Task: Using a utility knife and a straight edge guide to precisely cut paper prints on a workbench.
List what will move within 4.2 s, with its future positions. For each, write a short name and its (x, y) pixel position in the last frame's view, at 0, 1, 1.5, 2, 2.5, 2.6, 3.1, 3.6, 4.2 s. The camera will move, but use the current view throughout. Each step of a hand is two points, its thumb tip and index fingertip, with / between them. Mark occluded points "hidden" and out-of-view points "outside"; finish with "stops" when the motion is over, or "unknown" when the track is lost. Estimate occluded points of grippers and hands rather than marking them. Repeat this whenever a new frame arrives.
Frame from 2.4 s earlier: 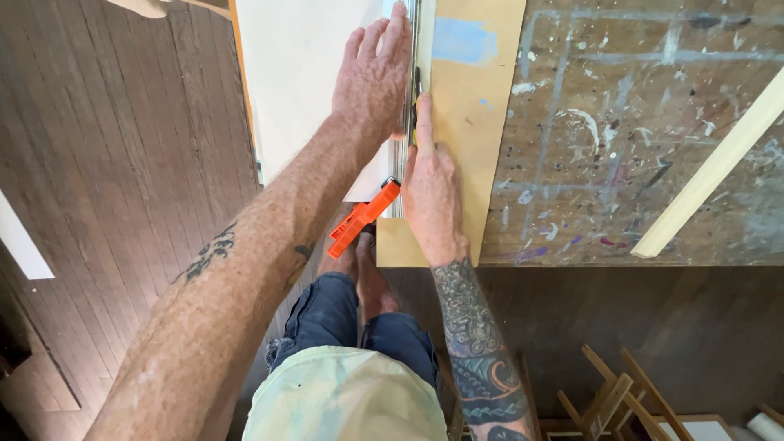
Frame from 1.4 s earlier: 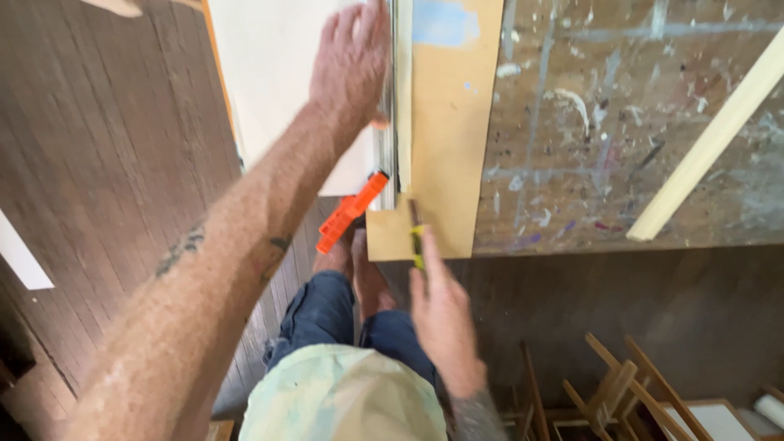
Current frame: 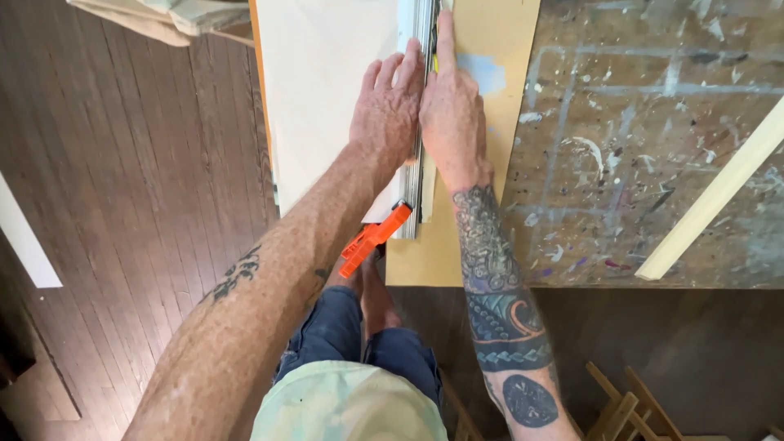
yellow and black utility knife: (436, 51) (427, 195) (421, 262) (467, 76) outside outside (437, 73) (432, 132) (424, 237)
left hand: (406, 160)/(430, 65) (410, 167)/(419, 51) (408, 168)/(416, 57) (409, 168)/(420, 53) (411, 166)/(428, 59) (410, 165)/(429, 55) (405, 148)/(423, 55) stops
right hand: (431, 72)/(451, 11) (425, 231)/(436, 183) (416, 295)/(426, 251) (457, 103)/(487, 50) (440, 30)/outside (434, 30)/outside (432, 100)/(453, 39) (423, 166)/(443, 113) (420, 273)/(433, 226)

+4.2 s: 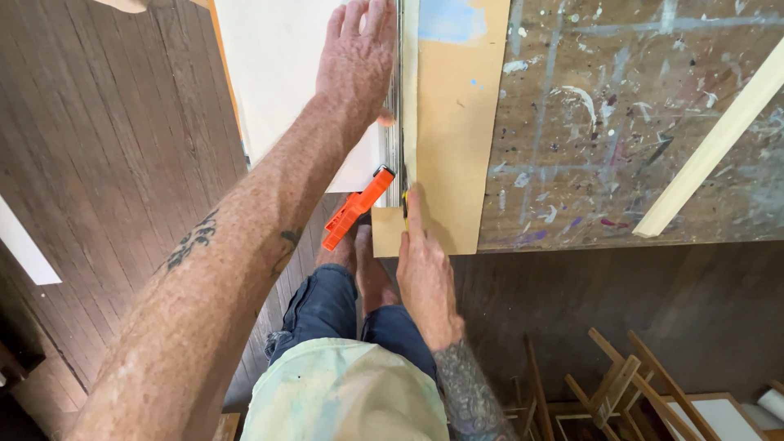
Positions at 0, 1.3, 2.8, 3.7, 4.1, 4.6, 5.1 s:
yellow and black utility knife: (405, 201) outside (409, 235) outside outside (411, 43) (411, 127)
right hand: (404, 239)/(413, 189) outside (412, 276)/(414, 222) outside outside (411, 85)/(424, 18) (412, 171)/(421, 114)

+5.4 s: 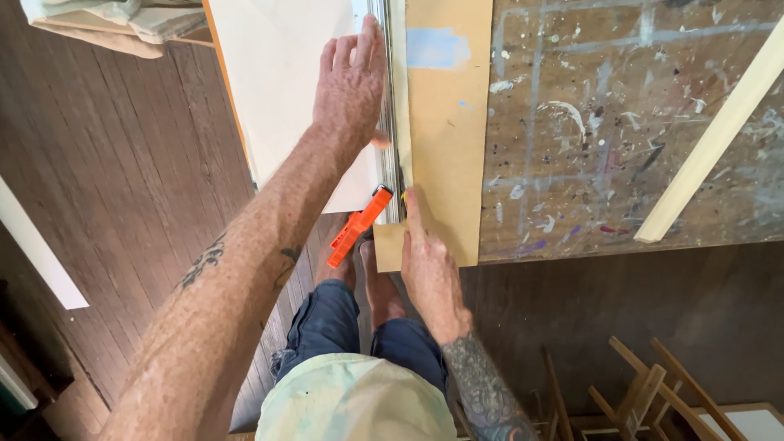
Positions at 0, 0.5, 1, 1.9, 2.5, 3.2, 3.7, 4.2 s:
yellow and black utility knife: (405, 202) (423, 244) outside (388, 22) (399, 161) (441, 186) outside outside
left hand: (384, 152)/(377, 28) (385, 153)/(376, 31) (381, 152)/(380, 37) (382, 147)/(382, 33) (385, 152)/(379, 27) (387, 154)/(380, 27) (387, 127)/outside (387, 123)/outside
right hand: (410, 239)/(413, 191) (419, 274)/(433, 225) outside (388, 56)/outside (406, 200)/(408, 147) (433, 216)/(457, 160) (405, 21)/outside outside

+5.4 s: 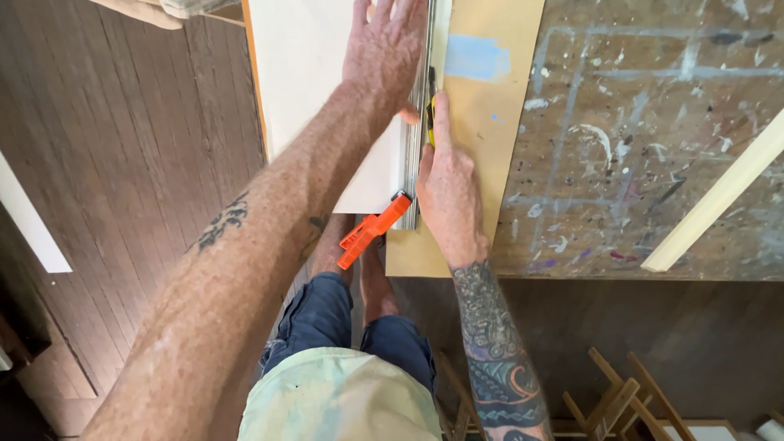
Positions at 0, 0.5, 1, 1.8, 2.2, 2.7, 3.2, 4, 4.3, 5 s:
yellow and black utility knife: (431, 113) (424, 207) (443, 263) outside outside (437, 50) (432, 126) (421, 261) (469, 221) outside
right hand: (429, 153)/(442, 93) (421, 243)/(432, 198) (438, 284)/(455, 237) outside (435, 12)/outside (430, 80)/(452, 14) (423, 159)/(445, 104) (422, 289)/(428, 246) (459, 245)/(480, 192) (433, 6)/outside

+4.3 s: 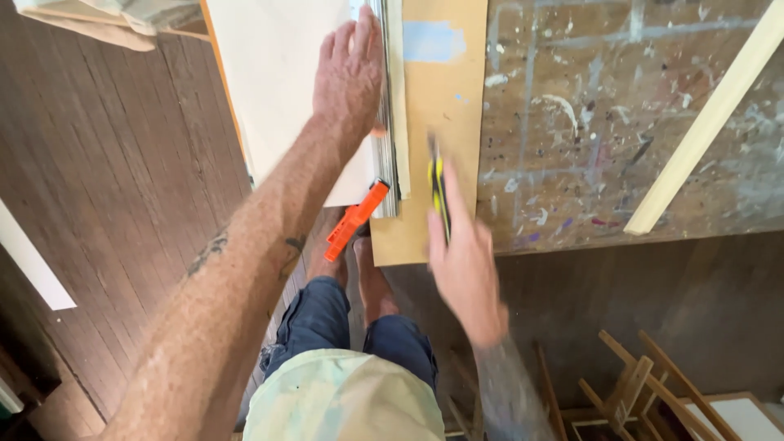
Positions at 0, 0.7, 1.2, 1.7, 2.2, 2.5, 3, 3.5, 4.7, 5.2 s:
yellow and black utility knife: (437, 190) outside (387, 12) (393, 99) (402, 204) (405, 238) (413, 3) outside (391, 68) (401, 169)
left hand: (381, 141)/(374, 21) (383, 138)/(386, 25) (375, 115)/(380, 22) (379, 138)/(374, 18) (384, 140)/(374, 26) (382, 141)/(371, 26) (383, 142)/(375, 19) (383, 141)/(383, 21) (377, 132)/(377, 16) (387, 141)/(380, 24)
right hand: (430, 214)/(444, 160) outside (382, 42)/outside (394, 140)/(404, 83) (412, 238)/(408, 193) (411, 269)/(407, 226) (410, 41)/outside outside (388, 114)/(405, 45) (422, 215)/(409, 160)

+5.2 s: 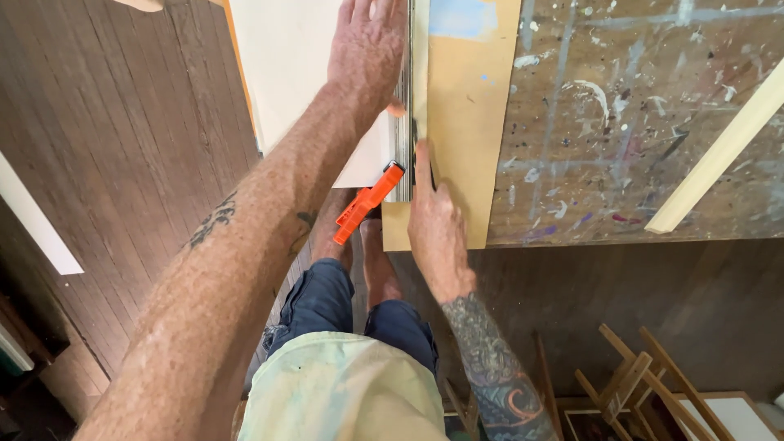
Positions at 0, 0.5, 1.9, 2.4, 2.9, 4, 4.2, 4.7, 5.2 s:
yellow and black utility knife: (416, 153) (417, 220) outside (412, 1) (414, 80) (420, 226) (457, 199) outside outside
right hand: (435, 203)/(425, 144) (435, 263)/(420, 211) outside (408, 42)/outside (411, 130)/(425, 68) (421, 266)/(427, 216) (447, 223)/(465, 172) outside outside

